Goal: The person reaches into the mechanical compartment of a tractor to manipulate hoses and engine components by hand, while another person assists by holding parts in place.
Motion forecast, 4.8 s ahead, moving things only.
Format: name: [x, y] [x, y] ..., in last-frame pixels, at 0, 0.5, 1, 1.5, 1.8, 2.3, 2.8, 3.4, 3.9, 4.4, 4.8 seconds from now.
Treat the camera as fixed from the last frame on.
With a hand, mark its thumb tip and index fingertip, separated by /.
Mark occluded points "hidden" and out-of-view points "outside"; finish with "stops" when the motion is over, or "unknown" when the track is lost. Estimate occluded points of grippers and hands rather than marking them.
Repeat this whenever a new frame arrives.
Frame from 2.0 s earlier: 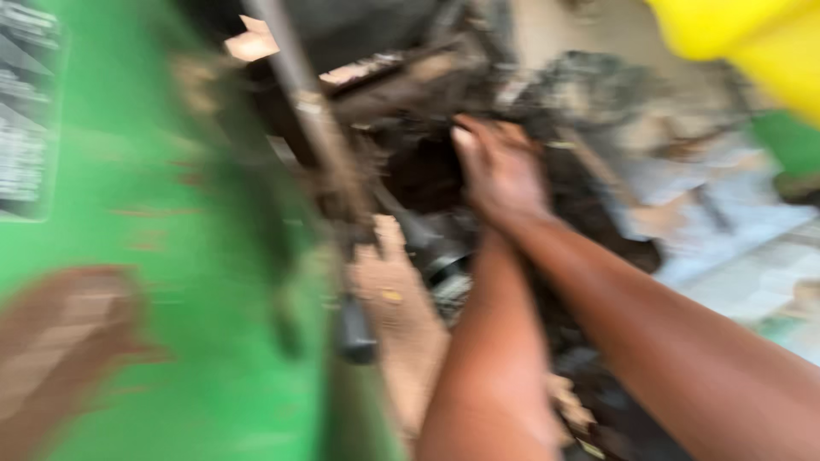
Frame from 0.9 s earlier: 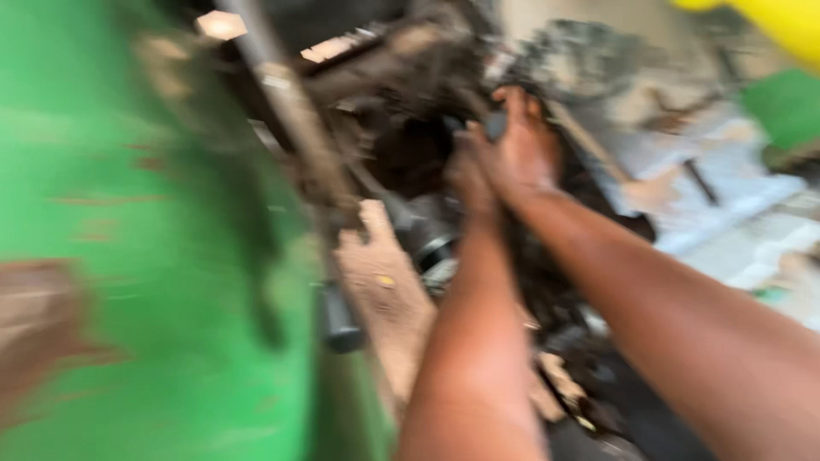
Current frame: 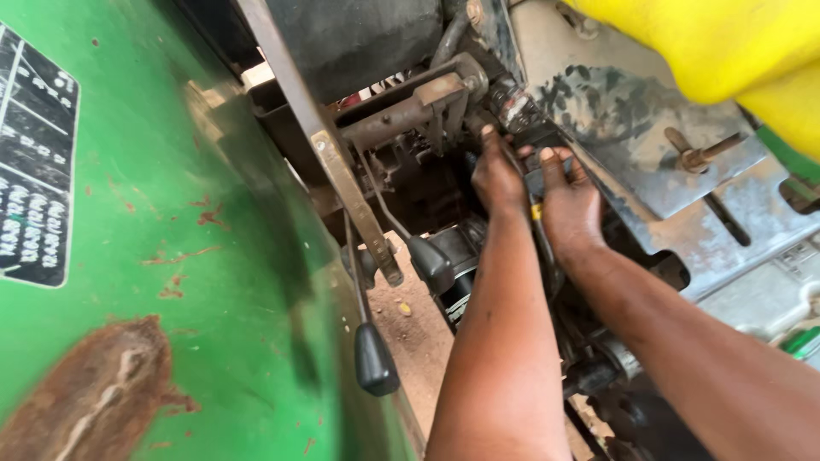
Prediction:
dark grey cleaning rag: [538, 178] [532, 173] [507, 145] [510, 155] [511, 153] [513, 148] [515, 149] [508, 151] [509, 154] stops
left hand: [489, 133]/[505, 147] [477, 136]/[500, 154] [464, 149]/[470, 160] [490, 129]/[496, 145] [505, 132]/[496, 145] [500, 136]/[490, 143] [496, 144]/[488, 147] [489, 137]/[487, 140] [491, 140]/[486, 144] [486, 129]/[487, 150] [485, 117]/[473, 158]
right hand: [546, 155]/[539, 157] [527, 151]/[519, 140] [487, 151]/[487, 153] [486, 149]/[498, 163] [490, 162]/[504, 165] [500, 160]/[501, 161] [499, 165]/[507, 161] [497, 164]/[498, 163] [498, 163]/[502, 164] [485, 167]/[492, 180] [507, 165]/[510, 165]

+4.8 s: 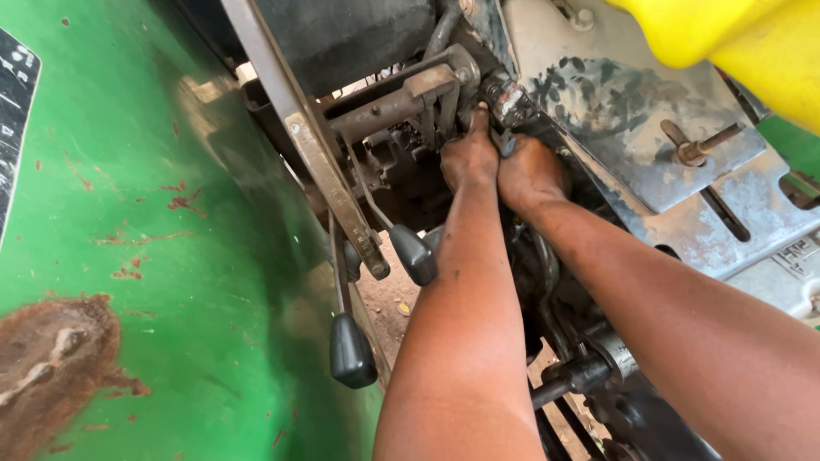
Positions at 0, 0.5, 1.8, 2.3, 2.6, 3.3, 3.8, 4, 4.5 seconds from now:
left hand: [482, 102]/[470, 146] [474, 103]/[472, 141] [481, 97]/[470, 145] [483, 92]/[474, 146] [487, 88]/[466, 142] [480, 96]/[472, 137] [487, 98]/[492, 113] [479, 98]/[469, 135] [475, 101]/[490, 128]
right hand: [504, 152]/[507, 153] [497, 153]/[504, 153] [491, 149]/[499, 154] [499, 147]/[503, 150] [511, 137]/[511, 144] [494, 145]/[488, 149] [493, 143]/[496, 152] [498, 147]/[500, 154] [478, 152]/[481, 157]

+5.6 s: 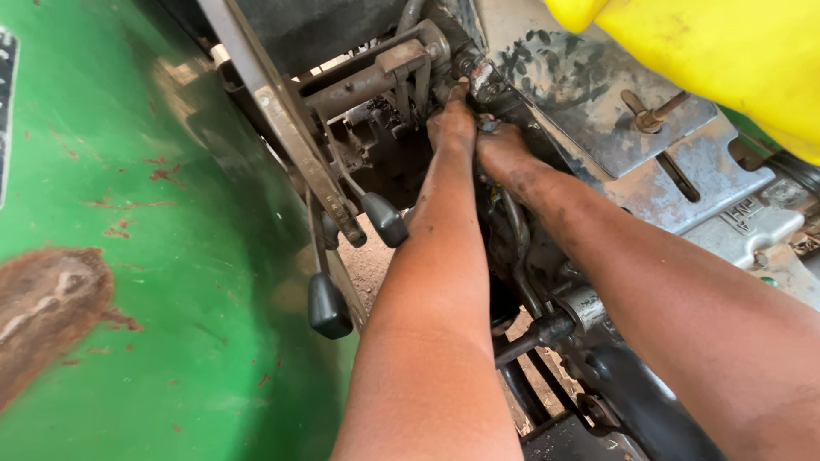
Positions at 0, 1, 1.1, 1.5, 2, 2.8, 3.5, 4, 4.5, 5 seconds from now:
dark grey cleaning rag: [488, 125] [484, 132] [484, 135] [482, 136] [479, 144] [482, 196] [504, 193] [462, 151] [515, 169] [491, 142]
left hand: [462, 78]/[457, 115] [446, 77]/[469, 110] [448, 74]/[463, 106] [450, 77]/[468, 89] [423, 86]/[448, 122] [435, 226]/[472, 222] [497, 180]/[510, 196] [486, 145]/[466, 150] [482, 156]/[509, 190] [452, 178]/[465, 178]
right hand: [464, 130]/[463, 139] [463, 128]/[469, 151] [468, 133]/[468, 152] [466, 137]/[468, 157] [470, 145]/[486, 135] [482, 248]/[437, 220] [535, 163]/[531, 159] [538, 265]/[560, 192] [516, 195]/[534, 163] [495, 155]/[500, 136]

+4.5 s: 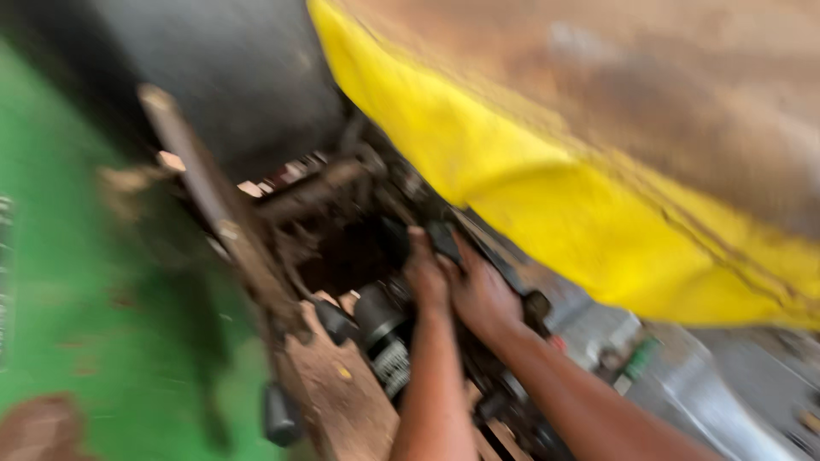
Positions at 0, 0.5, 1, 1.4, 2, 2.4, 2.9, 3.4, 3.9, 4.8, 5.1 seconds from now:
dark grey cleaning rag: [442, 241] [419, 219] [430, 214] [427, 218] [404, 237] [411, 241] [405, 251] [394, 236] [384, 223] [390, 239] [388, 291]
left hand: [414, 229]/[441, 257] [386, 252]/[400, 249] [409, 247]/[404, 247] [411, 250]/[409, 243] [396, 258]/[404, 250] [393, 263]/[407, 255] [418, 269]/[402, 264] [417, 245]/[412, 233] [423, 255]/[415, 227] [408, 250]/[408, 252] [402, 286]/[394, 291]
right hand: [442, 266]/[457, 237] [423, 230]/[427, 213] [426, 240]/[424, 215] [438, 227]/[430, 207] [420, 238]/[418, 232] [437, 241]/[435, 237] [439, 232]/[438, 229] [456, 230]/[476, 222] [440, 229]/[459, 220] [438, 236]/[449, 239] [433, 243]/[447, 242]

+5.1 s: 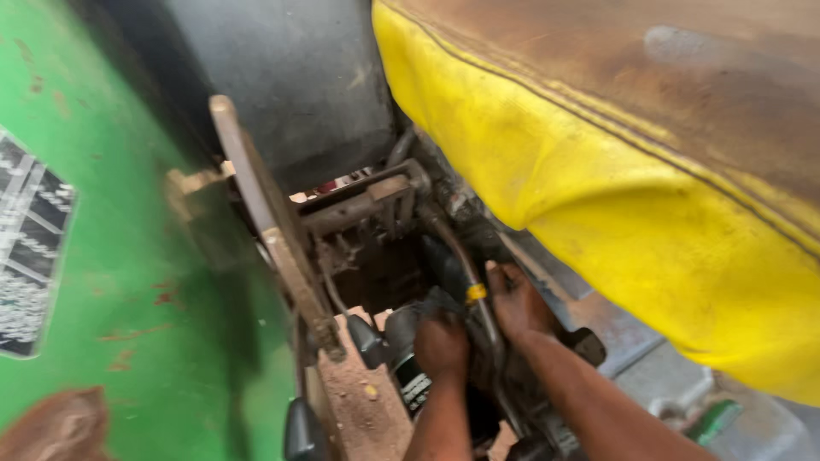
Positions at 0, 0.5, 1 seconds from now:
dark grey cleaning rag: [436, 306] [433, 236] [438, 240]
left hand: [451, 303]/[442, 308] [458, 257]/[451, 249] [458, 252]/[449, 242]

